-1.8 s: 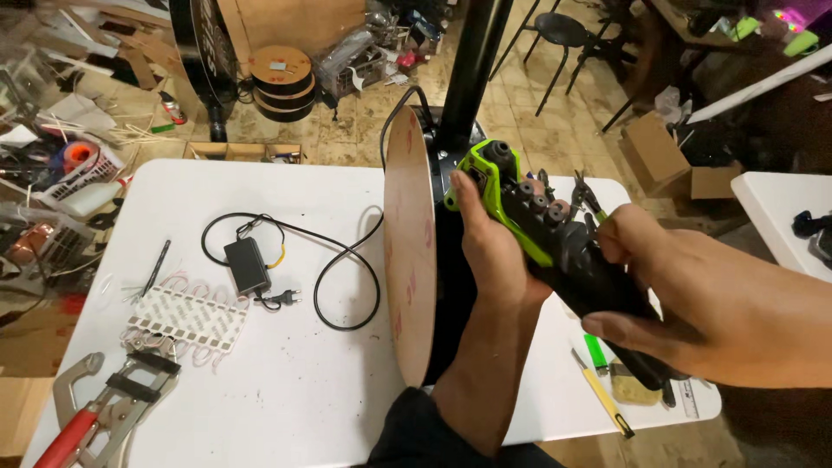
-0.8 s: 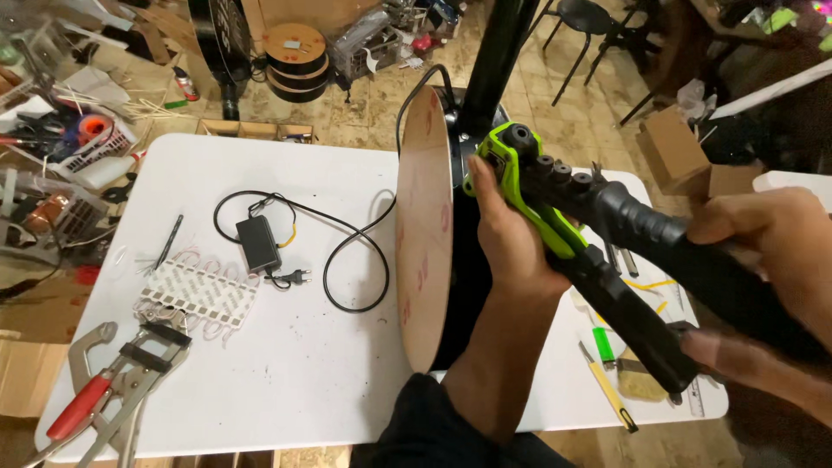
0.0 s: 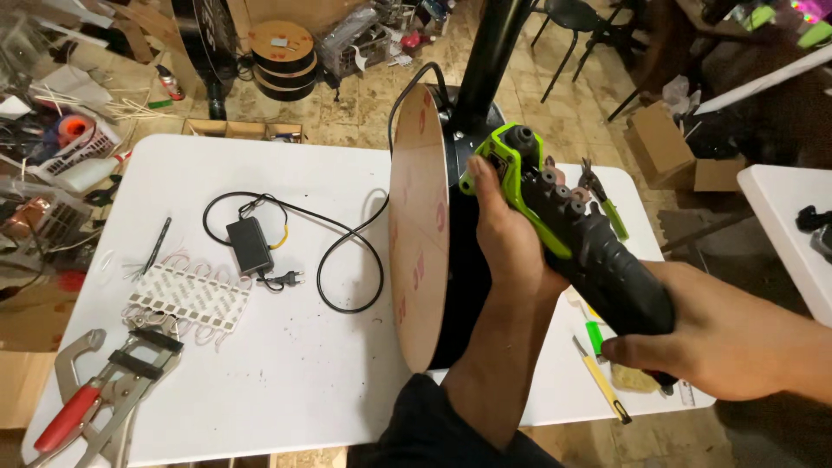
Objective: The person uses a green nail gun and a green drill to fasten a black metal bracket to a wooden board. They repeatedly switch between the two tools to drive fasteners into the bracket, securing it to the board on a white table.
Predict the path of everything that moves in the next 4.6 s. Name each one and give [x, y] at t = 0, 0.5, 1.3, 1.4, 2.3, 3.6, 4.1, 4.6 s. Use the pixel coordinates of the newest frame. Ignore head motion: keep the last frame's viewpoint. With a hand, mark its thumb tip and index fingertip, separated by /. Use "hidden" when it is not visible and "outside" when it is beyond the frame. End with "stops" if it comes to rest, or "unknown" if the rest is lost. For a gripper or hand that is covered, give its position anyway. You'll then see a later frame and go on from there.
green and black hand rivet gun: [566, 224] [555, 215] [568, 224] [570, 226] [560, 214] [558, 203] [564, 221] [568, 221]

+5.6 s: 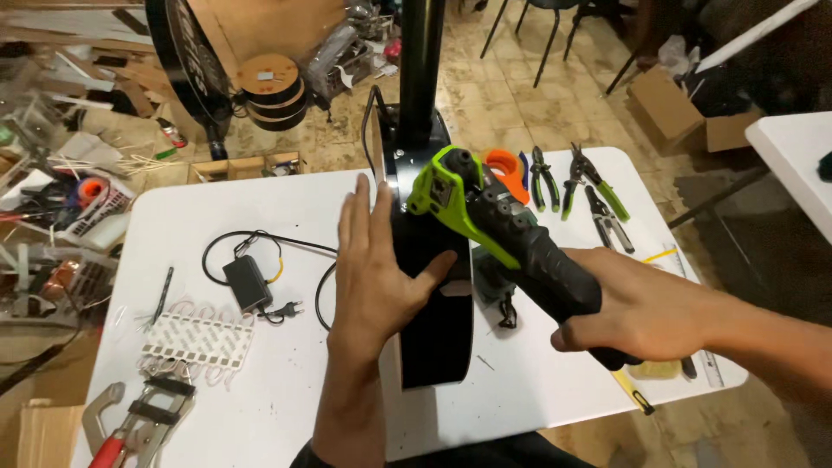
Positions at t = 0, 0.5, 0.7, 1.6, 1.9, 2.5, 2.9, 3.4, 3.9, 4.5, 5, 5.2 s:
green and black hand rivet gun: [507, 234] [552, 226] [528, 238] [525, 263] [552, 254] [654, 288] [628, 313] [622, 275] [635, 269] [567, 331] [526, 370] [524, 367]
round black sign box with pole bracket: [422, 221] [436, 206] [438, 199] [436, 198] [435, 200] [435, 193] [430, 198] [425, 211] [421, 211] [427, 213] stops
thin metal rivet pin: hidden hidden hidden hidden hidden [574, 291] [571, 312] [534, 291] [512, 291] hidden hidden hidden
left hand: [452, 257]/[387, 185] [528, 277]/[425, 210] [543, 293]/[446, 199] [527, 297]/[499, 250] [533, 297]/[496, 255] [555, 308]/[484, 259] [552, 294]/[479, 262] [542, 307]/[504, 304] [503, 291]/[491, 318] [526, 292]/[504, 306] [489, 295]/[479, 257] [483, 303]/[460, 258]
right hand: [559, 346]/[570, 315] [538, 334]/[538, 320] [510, 346]/[515, 323] [522, 356]/[529, 282] [542, 328]/[535, 211] [656, 279]/[626, 258] [622, 297]/[610, 285] [622, 263]/[589, 253] [623, 263]/[601, 247] [522, 332]/[509, 293] [523, 358]/[504, 332] [519, 357]/[510, 340]

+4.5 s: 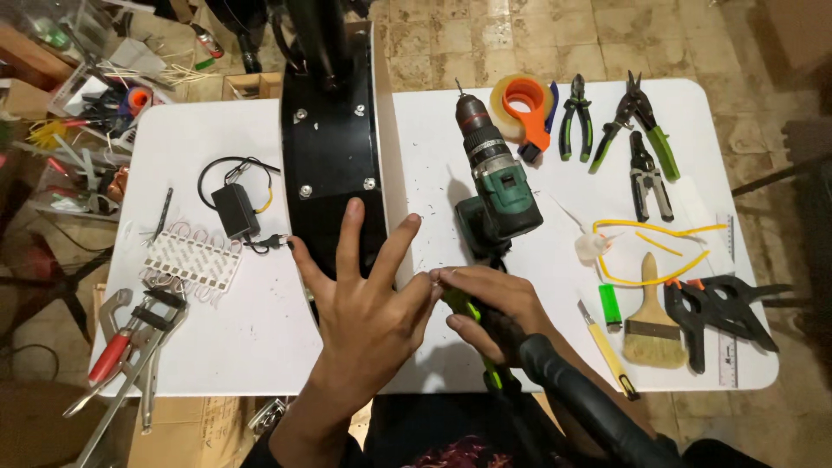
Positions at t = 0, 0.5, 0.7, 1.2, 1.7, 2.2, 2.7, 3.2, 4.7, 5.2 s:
green and black hand rivet gun: [487, 331] [500, 337] [498, 332] [512, 317] [505, 314] stops
round black sign box with pole bracket: [338, 169] [335, 172] [344, 172] [354, 185] [312, 187] [312, 188] [316, 207] [300, 224] [45, 329] [43, 379]
black power cable with adapter: [264, 164] [264, 164] [264, 164] [264, 164] [264, 164] [264, 164] [264, 164] [264, 164] [272, 134] [254, 149]
left hand: [447, 279]/[419, 290] [405, 275]/[390, 232] [397, 284]/[366, 230] [341, 271]/[317, 220] [369, 280]/[328, 224] [398, 332]/[349, 250] [286, 343]/[255, 277] [366, 321]/[341, 181] outside outside
right hand: [452, 317]/[442, 272] [503, 323]/[489, 293] [499, 321]/[495, 301] [506, 306]/[527, 285] [503, 305]/[522, 284] [390, 194]/[411, 130] [269, 77]/[285, 46] [254, 44]/[274, 61] [220, 160]/[227, 156] [201, 170]/[202, 160]

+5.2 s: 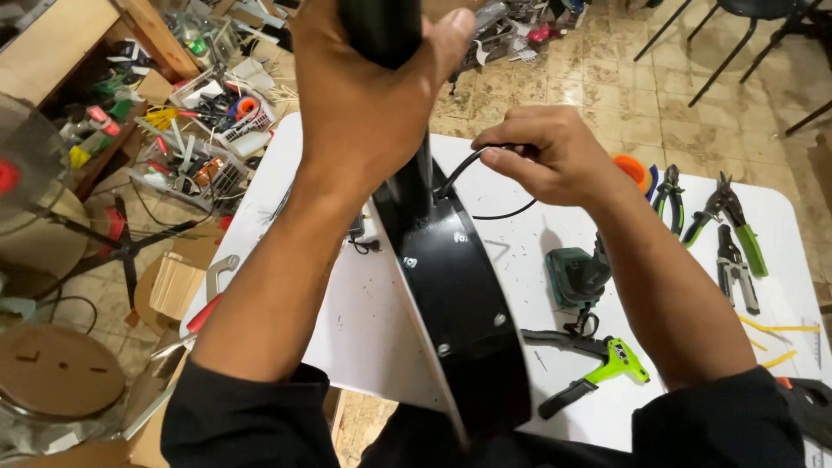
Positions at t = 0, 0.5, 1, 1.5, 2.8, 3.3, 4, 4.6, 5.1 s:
round black sign box with pole bracket: [439, 260] [420, 290] [442, 281] [423, 286] [466, 256] [426, 225] [417, 226] [397, 222] [366, 225]
black power cable with adapter: [484, 152] [501, 172] [475, 210] [445, 221] [538, 188] [544, 189] [579, 134] [607, 99] [550, 176]
left hand: [465, 11]/[406, 55] [525, 37]/[471, 70] [504, 131]/[485, 137] [470, 51]/[434, 72] [564, 105]/[509, 4] [503, 125]/outside [480, 110]/[440, 76] [454, 92]/[425, 46] [454, 121]/[431, 105]
right hand: [482, 153]/[475, 147] [492, 200]/[482, 175] [466, 238]/[456, 212] [458, 229]/[434, 209] [523, 197]/[512, 178] [559, 195]/[547, 193] [597, 116]/[596, 125] [620, 98]/[677, 92] [586, 36]/[605, 62]

